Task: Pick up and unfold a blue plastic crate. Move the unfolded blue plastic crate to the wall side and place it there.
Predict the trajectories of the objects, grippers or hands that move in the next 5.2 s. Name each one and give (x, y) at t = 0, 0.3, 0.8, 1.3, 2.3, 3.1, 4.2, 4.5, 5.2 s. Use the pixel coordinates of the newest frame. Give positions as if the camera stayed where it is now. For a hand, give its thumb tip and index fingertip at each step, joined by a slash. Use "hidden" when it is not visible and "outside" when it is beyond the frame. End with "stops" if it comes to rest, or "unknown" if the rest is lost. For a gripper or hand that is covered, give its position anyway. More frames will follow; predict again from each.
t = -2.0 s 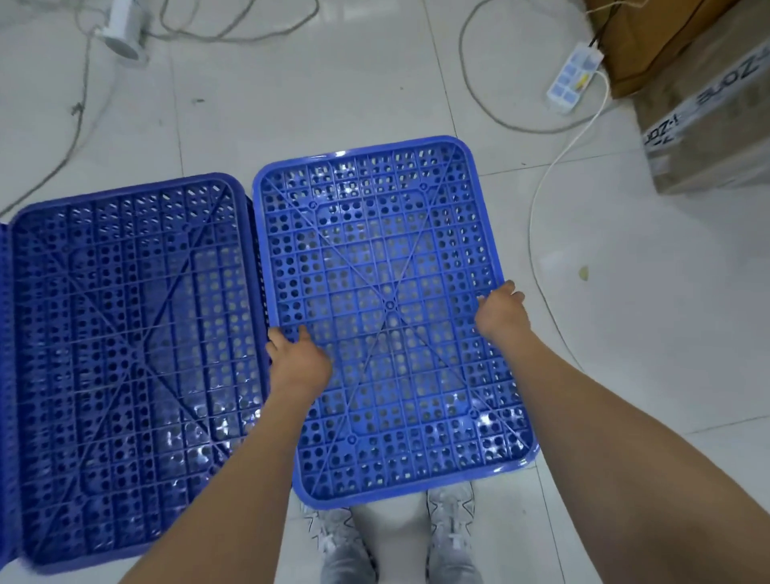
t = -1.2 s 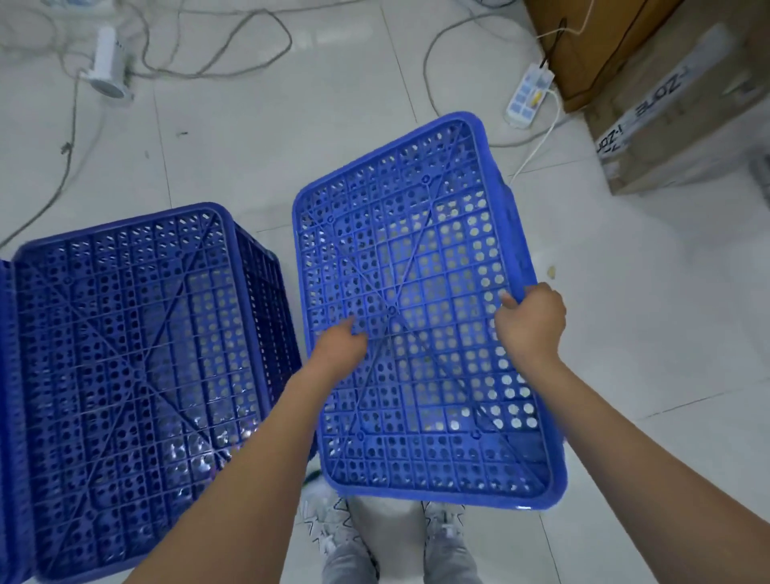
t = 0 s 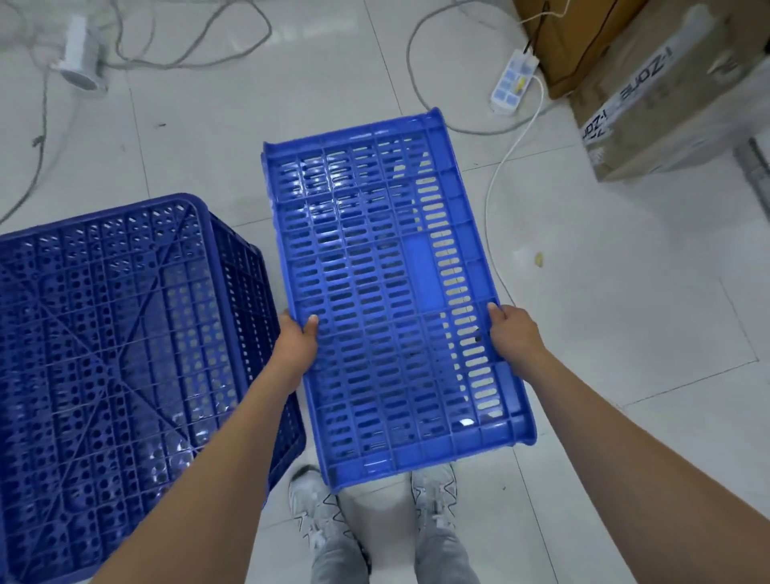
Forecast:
bright blue plastic crate: (395, 301) (410, 303) (420, 297) (468, 305) (432, 308) (427, 309) hidden hidden hidden
left hand: (315, 316)/(284, 310) (334, 307)/(296, 285) (381, 319)/(332, 295) (375, 311)/(385, 311) (344, 321)/(309, 301) (321, 314)/(307, 297) unknown
right hand: (494, 302)/(492, 329) (499, 283)/(496, 293) (486, 259)/(521, 286) (392, 300)/(411, 307) (501, 305)/(521, 276) (516, 286)/(518, 281) unknown

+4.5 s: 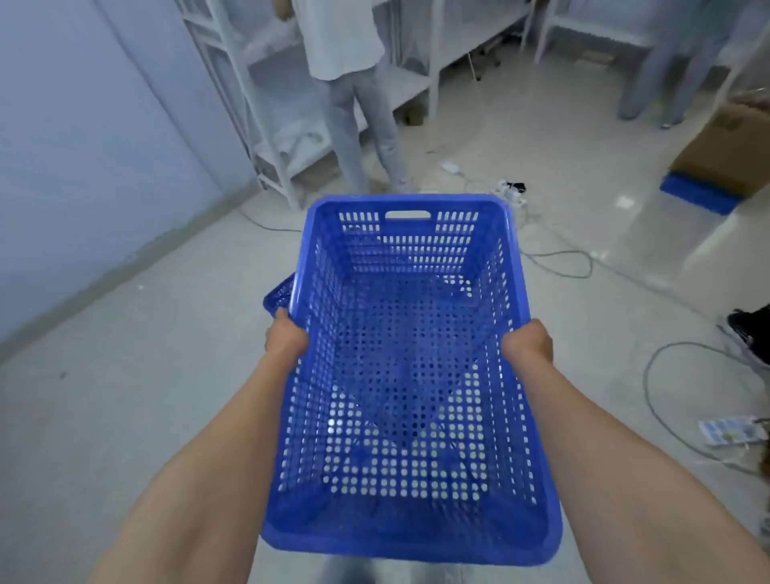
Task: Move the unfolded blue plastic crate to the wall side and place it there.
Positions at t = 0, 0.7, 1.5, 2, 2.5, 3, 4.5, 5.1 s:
bright blue plastic crate: (409, 379) (203, 345) (88, 272) (59, 243) (82, 243) (108, 260) (115, 283) (120, 288)
left hand: (299, 333)/(292, 320) (36, 349)/(34, 347) outside outside outside (70, 279)/(71, 284) (81, 294)/(82, 297) (53, 316)/(42, 323)
right hand: (514, 339)/(521, 332) (239, 272)/(253, 264) (90, 186)/(97, 184) (48, 164)/(58, 164) (57, 171)/(64, 172) (67, 202)/(67, 203) (143, 235)/(148, 225) (156, 237)/(160, 231)

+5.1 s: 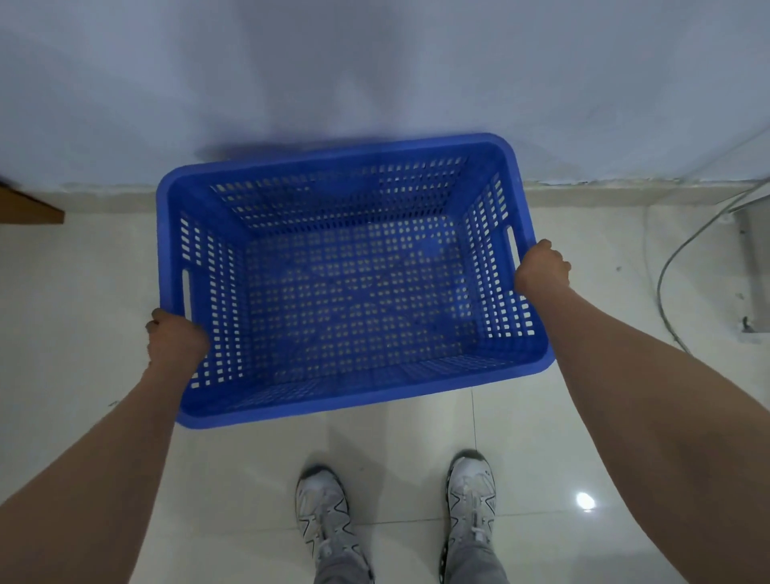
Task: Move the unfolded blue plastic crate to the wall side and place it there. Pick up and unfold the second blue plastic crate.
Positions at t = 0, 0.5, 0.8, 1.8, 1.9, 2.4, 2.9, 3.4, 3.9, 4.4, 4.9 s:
bright blue plastic crate: (351, 283) (368, 278) (369, 271) (383, 268) (383, 268) (383, 268) (383, 268) (383, 268) (383, 268) (383, 268) hidden
left hand: (194, 326)/(164, 320) (195, 295)/(182, 300) (197, 283)/(186, 290) (296, 232)/(268, 211) (306, 189)/(265, 158) unknown
right hand: (528, 276)/(545, 256) (545, 277)/(554, 264) (540, 266)/(553, 253) (556, 198)/(581, 160) (611, 152)/(640, 99) unknown

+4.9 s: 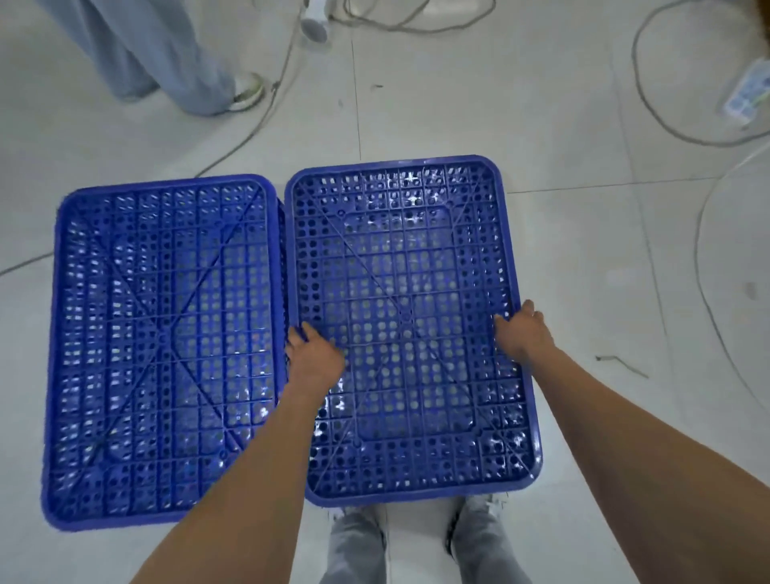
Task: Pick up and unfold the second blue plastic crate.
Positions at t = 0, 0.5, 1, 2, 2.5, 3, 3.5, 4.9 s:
dark blue plastic crate: (409, 328) (417, 325) (495, 304) (436, 312) (519, 305) (488, 299) (474, 299) (490, 315)
left hand: (337, 346)/(301, 320) (360, 338)/(322, 317) (422, 304)/(411, 295) (352, 313)/(315, 290) (416, 278)/(400, 269) (390, 297)/(391, 303) (375, 293)/(365, 286) (365, 296)/(347, 281)
right hand: (497, 315)/(532, 302) (515, 317)/(531, 331) (581, 281)/(592, 300) (514, 298)/(528, 325) (514, 289)/(535, 314) (403, 339)/(404, 334) (572, 278)/(601, 261) (611, 287)/(607, 282)

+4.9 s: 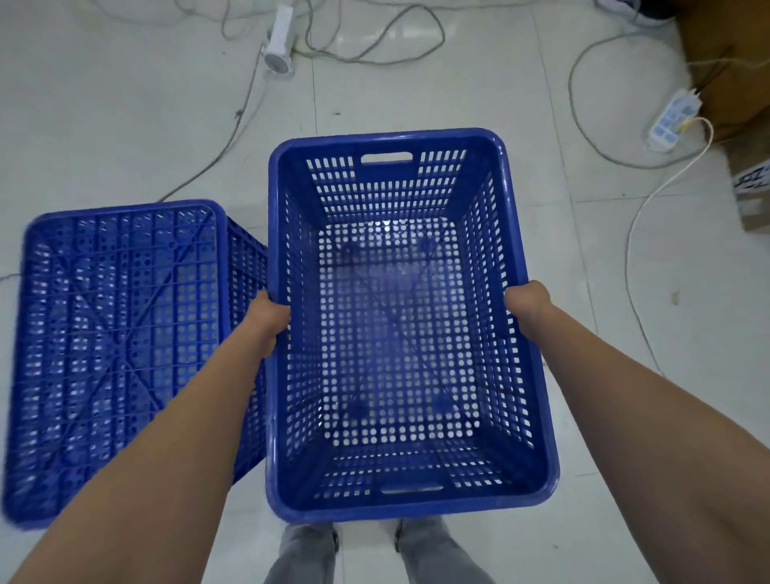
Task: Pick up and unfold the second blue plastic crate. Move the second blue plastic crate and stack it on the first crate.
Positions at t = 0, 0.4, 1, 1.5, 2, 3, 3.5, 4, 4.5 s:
dark blue plastic crate: (403, 325) (335, 414) hidden hidden hidden hidden outside outside outside
left hand: (292, 309)/(280, 296) outside/(21, 373) unknown
right hand: (507, 299)/(508, 295) (587, 293)/(577, 286) unknown

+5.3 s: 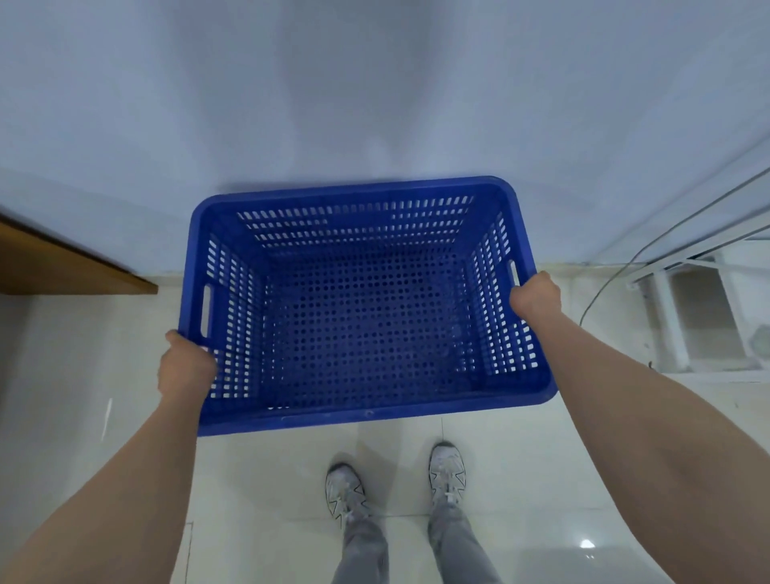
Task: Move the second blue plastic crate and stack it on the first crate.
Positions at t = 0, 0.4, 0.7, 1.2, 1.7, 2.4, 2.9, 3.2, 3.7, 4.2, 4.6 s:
left hand: (203, 355)/(183, 343) (196, 338)/(183, 330) (204, 330)/(193, 326) (193, 329)/(181, 323) (201, 293)/(189, 300) (198, 285)/(186, 294) (200, 292)/(189, 302) (199, 291)/(190, 302) (200, 289)/(190, 300) (214, 306)/(196, 294) (255, 347)/(234, 311)
right hand: (523, 293)/(534, 287) (517, 289)/(525, 291) (524, 289)/(533, 293) (511, 282)/(520, 285) (505, 266)/(520, 278) (505, 266)/(518, 281) (503, 266)/(512, 283) (504, 266)/(512, 280) (505, 266)/(512, 280) (508, 286)/(534, 268) (548, 342)/(573, 291)

